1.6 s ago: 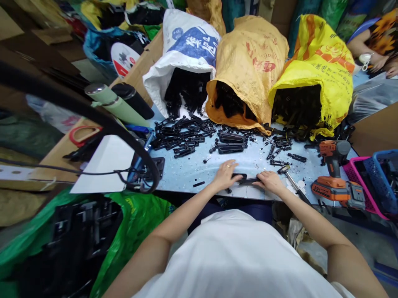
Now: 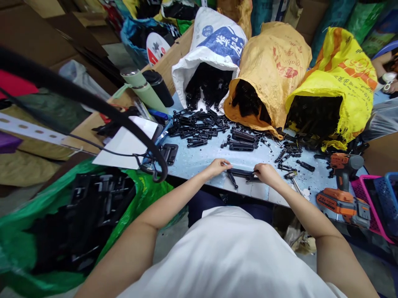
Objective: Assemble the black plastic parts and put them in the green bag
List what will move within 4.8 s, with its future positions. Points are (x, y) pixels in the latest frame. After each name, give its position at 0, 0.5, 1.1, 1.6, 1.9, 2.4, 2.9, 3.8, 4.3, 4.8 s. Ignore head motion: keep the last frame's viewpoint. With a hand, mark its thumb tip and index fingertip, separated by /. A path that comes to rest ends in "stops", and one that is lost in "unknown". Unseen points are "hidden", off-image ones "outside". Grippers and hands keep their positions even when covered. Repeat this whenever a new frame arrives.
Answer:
black plastic bar with hinged arm: (241, 173) (240, 173) (241, 175) (245, 173) (244, 174) (241, 186) (256, 209) hidden hidden hidden
flat black plastic strip: (256, 180) (256, 180) (258, 176) (259, 180) (257, 180) (265, 174) (270, 195) hidden hidden hidden
short black plastic arm: hidden hidden hidden hidden hidden hidden hidden hidden (221, 153) (236, 160)
black plastic channel bar: hidden hidden hidden hidden hidden hidden hidden hidden (274, 120) (252, 174)
left hand: (233, 167)/(230, 166) (234, 177)/(233, 176) (250, 180)/(249, 172) (246, 181)/(246, 172) (246, 166)/(239, 169) (246, 181)/(234, 182) (239, 207)/(256, 200) (199, 145)/(201, 142) (222, 154)/(222, 152) (234, 161)/(237, 158)
right hand: (257, 172)/(255, 174) (253, 175)/(251, 175) (255, 179)/(252, 171) (257, 182)/(266, 179) (256, 180)/(264, 181) (260, 193)/(262, 184) (266, 209)/(254, 177) (268, 115)/(274, 114) (275, 126)/(274, 124) (253, 179)/(254, 167)

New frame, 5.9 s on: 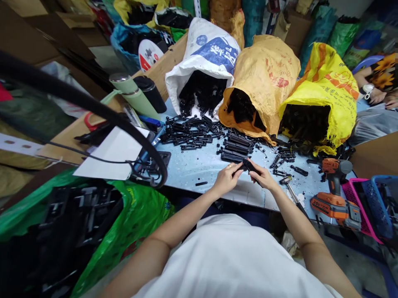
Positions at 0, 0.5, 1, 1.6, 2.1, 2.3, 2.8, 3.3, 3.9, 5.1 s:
short black plastic arm: (239, 169) (241, 164) (231, 179) hidden hidden hidden hidden hidden hidden (235, 190)
black plastic channel bar: (251, 168) (248, 170) (244, 183) (237, 185) (228, 189) (239, 187) (233, 185) (234, 183) (244, 182) (248, 185)
flat black plastic strip: hidden hidden hidden (292, 141) (262, 200) (265, 202) (266, 198) (263, 192) (272, 192) (273, 197)
left hand: (241, 170)/(244, 164) (242, 167)/(246, 158) (233, 179)/(233, 172) (235, 186)/(240, 180) (242, 189)/(245, 188) (240, 188)/(242, 187) (245, 186)/(244, 185) (250, 196)/(248, 181) (261, 191)/(259, 179) (233, 176)/(233, 178)
right hand: (249, 173)/(245, 158) (244, 174)/(244, 157) (253, 171)/(252, 163) (274, 147)/(274, 143) (254, 202)/(257, 197) (252, 200)/(256, 195) (256, 199)/(259, 196) (253, 194)/(256, 191) (262, 194)/(264, 191) (279, 164)/(276, 161)

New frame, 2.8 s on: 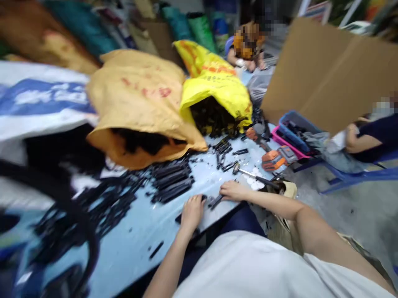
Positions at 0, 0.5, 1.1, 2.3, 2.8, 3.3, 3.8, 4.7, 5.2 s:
black plastic channel bar: (190, 211) (189, 209) (199, 199) (204, 199) (205, 199) (204, 198) (205, 199) (201, 203) (205, 201)
flat black plastic strip: (217, 200) (209, 198) (214, 192) (188, 216) stops
left hand: (202, 202)/(203, 200) (213, 205)/(203, 194) (218, 192)/(211, 184) (181, 206)/(185, 206) (190, 202)/(191, 200) (191, 201)/(192, 198) (221, 203)/(214, 189) (202, 209)/(202, 214) (201, 209)/(199, 214)
right hand: (220, 202)/(222, 196) (213, 201)/(216, 195) (220, 194)/(223, 189) (210, 161)/(208, 159) (211, 188)/(217, 188) (249, 142)/(254, 143) (216, 192)/(216, 193) (196, 205)/(185, 204) (200, 202)/(188, 202)

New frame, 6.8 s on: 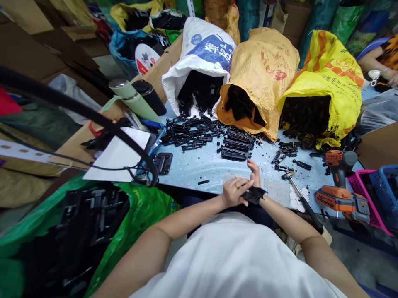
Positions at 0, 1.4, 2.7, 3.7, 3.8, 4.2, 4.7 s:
black plastic channel bar: hidden hidden (249, 177) (243, 185) (245, 187) (239, 184) (236, 182)
flat black plastic strip: hidden hidden hidden hidden hidden (289, 141) (263, 187)
left hand: (245, 206)/(252, 183) (235, 182)/(237, 179) (239, 175)/(242, 168) (236, 183)/(239, 172) (239, 186)/(248, 182) (241, 183)/(244, 172) (254, 183)/(255, 175)
right hand: (245, 173)/(243, 163) (261, 119)/(265, 118) (248, 178)/(242, 167) (264, 155)/(263, 152) (280, 142)/(279, 141) (283, 142)/(285, 145) (256, 192)/(258, 190)

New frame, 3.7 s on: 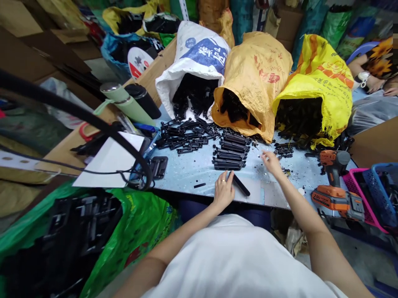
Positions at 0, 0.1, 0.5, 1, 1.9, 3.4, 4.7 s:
short black plastic arm: (227, 177) hidden hidden hidden hidden (231, 192) hidden
black plastic channel bar: (240, 185) (241, 188) (235, 185) (232, 183) (231, 182) (241, 183) (243, 185)
flat black plastic strip: hidden hidden (284, 141) (259, 187) (251, 186) (263, 188) (258, 188)
left hand: (232, 184)/(236, 172) (235, 187)/(245, 182) (237, 184)/(240, 173) (251, 184)/(251, 175) (249, 194)/(246, 182) (225, 180)/(225, 184) (241, 194)/(244, 186)
right hand: (260, 155)/(259, 152) (276, 142)/(275, 141) (279, 142)/(281, 145) (252, 193)/(254, 190) (250, 190)/(254, 186) (275, 168)/(273, 165) (249, 185)/(259, 181)

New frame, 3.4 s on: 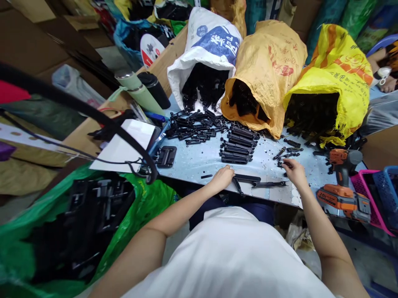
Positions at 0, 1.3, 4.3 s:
orange and grey cordless driver: (343, 181) (343, 181) (235, 112)
left hand: (232, 174)/(231, 178) (247, 189)/(250, 181) (262, 152)/(256, 137)
right hand: (282, 165)/(280, 162) (256, 181)/(265, 177) (245, 123)/(246, 120)

